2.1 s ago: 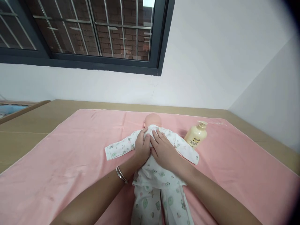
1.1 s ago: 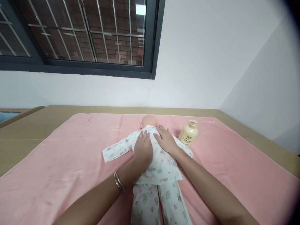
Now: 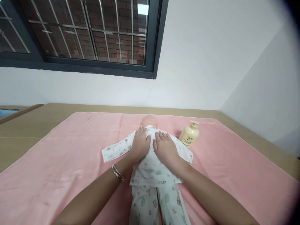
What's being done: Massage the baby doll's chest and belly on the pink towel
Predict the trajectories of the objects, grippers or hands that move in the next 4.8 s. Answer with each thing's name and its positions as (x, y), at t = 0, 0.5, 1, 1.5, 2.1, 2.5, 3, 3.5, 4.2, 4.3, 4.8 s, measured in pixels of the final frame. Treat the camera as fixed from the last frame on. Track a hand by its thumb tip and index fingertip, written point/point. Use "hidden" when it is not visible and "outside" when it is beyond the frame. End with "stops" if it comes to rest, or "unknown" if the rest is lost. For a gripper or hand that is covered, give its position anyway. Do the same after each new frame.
left hand: (148, 136)/(147, 129) (149, 136)/(147, 129) (148, 135)/(146, 128) (150, 137)/(148, 130) (149, 137)/(149, 130) (149, 138)/(150, 133) (151, 141)/(152, 135) (146, 132)/(144, 128) (146, 135)/(145, 129) (146, 134)/(145, 129) (147, 138)/(149, 132)

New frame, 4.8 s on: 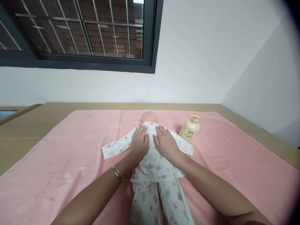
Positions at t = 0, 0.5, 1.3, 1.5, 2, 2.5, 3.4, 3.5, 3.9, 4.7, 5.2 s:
left hand: (146, 134)/(149, 128) (145, 133)/(144, 124) (145, 133)/(145, 126) (146, 133)/(146, 127) (164, 118)/(164, 114) (176, 107)/(185, 111) (150, 118)/(160, 120) (148, 118)/(159, 119) (147, 121)/(157, 121) (147, 126)/(171, 129) (171, 139)/(178, 127)
right hand: (154, 135)/(156, 127) (152, 135)/(151, 123) (150, 138)/(150, 127) (150, 138)/(149, 129) (181, 121)/(182, 115) (200, 117)/(194, 110) (194, 118)/(193, 120) (196, 118)/(193, 120) (195, 117)/(192, 120) (145, 170)/(155, 133) (170, 155)/(165, 123)

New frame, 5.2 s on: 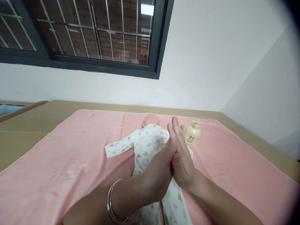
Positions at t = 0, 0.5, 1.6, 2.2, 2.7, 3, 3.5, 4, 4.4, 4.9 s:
left hand: (177, 140)/(182, 129) (179, 140)/(191, 134) (145, 122)/(147, 119) (146, 131)/(149, 126) (144, 132)/(147, 127) (145, 132)/(147, 128) (151, 134)/(152, 127) (150, 130)/(149, 125) (151, 135)/(151, 129) (151, 135)/(151, 128)
right hand: (175, 153)/(172, 125) (171, 184)/(173, 139) (151, 143)/(145, 135) (151, 142)/(150, 132) (149, 145)/(145, 135) (155, 133)/(156, 126) (156, 134)/(155, 127) (153, 142)/(155, 132) (156, 134)/(155, 126) (155, 135)/(155, 127)

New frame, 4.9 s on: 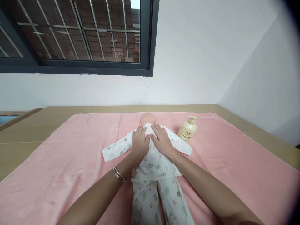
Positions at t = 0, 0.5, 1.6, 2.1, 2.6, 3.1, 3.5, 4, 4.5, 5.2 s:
left hand: (147, 135)/(146, 128) (147, 135)/(147, 128) (151, 140)/(149, 132) (147, 130)/(147, 124) (145, 130)/(146, 125) (147, 133)/(147, 126) (147, 133)/(147, 127) (147, 133)/(148, 127) (147, 133)/(148, 128) (146, 136)/(146, 129)
right hand: (151, 134)/(151, 126) (151, 134)/(151, 126) (152, 133)/(150, 126) (153, 137)/(152, 130) (149, 142)/(148, 132) (152, 135)/(150, 127) (153, 135)/(150, 127) (153, 135)/(151, 129) (153, 135)/(151, 131) (151, 135)/(151, 127)

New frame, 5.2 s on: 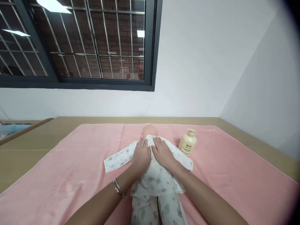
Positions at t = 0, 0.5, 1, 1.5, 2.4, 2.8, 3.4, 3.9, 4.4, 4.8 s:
left hand: (148, 147)/(148, 140) (146, 144)/(145, 138) (149, 149)/(152, 142) (148, 146)/(147, 139) (146, 147)/(147, 140) (146, 146)/(147, 139) (147, 146)/(149, 140) (150, 146)/(150, 140) (173, 123)/(182, 127) (176, 122)/(185, 126)
right hand: (153, 146)/(153, 139) (150, 159)/(150, 147) (154, 146)/(156, 138) (153, 148)/(155, 139) (151, 153)/(147, 145) (151, 153)/(147, 144) (151, 153)/(147, 144) (182, 148)/(174, 131) (190, 135)/(188, 128) (191, 132)/(187, 131)

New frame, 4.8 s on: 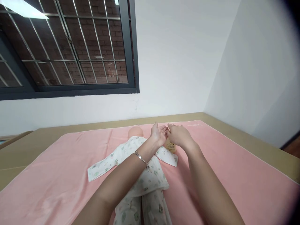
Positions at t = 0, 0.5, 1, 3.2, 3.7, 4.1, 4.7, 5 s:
left hand: (157, 122)/(167, 125) (136, 141)/(149, 144) (118, 140)/(132, 136) (116, 179)/(137, 158) (115, 142)/(123, 134) (125, 150)/(129, 143) (126, 150)/(130, 144) (129, 150)/(131, 144)
right hand: (170, 130)/(168, 129) (168, 128)/(170, 132) (166, 131)/(169, 132) outside/(99, 190) (131, 158)/(124, 147) (135, 150)/(136, 140) (138, 147)/(139, 140) (131, 163)/(127, 152)

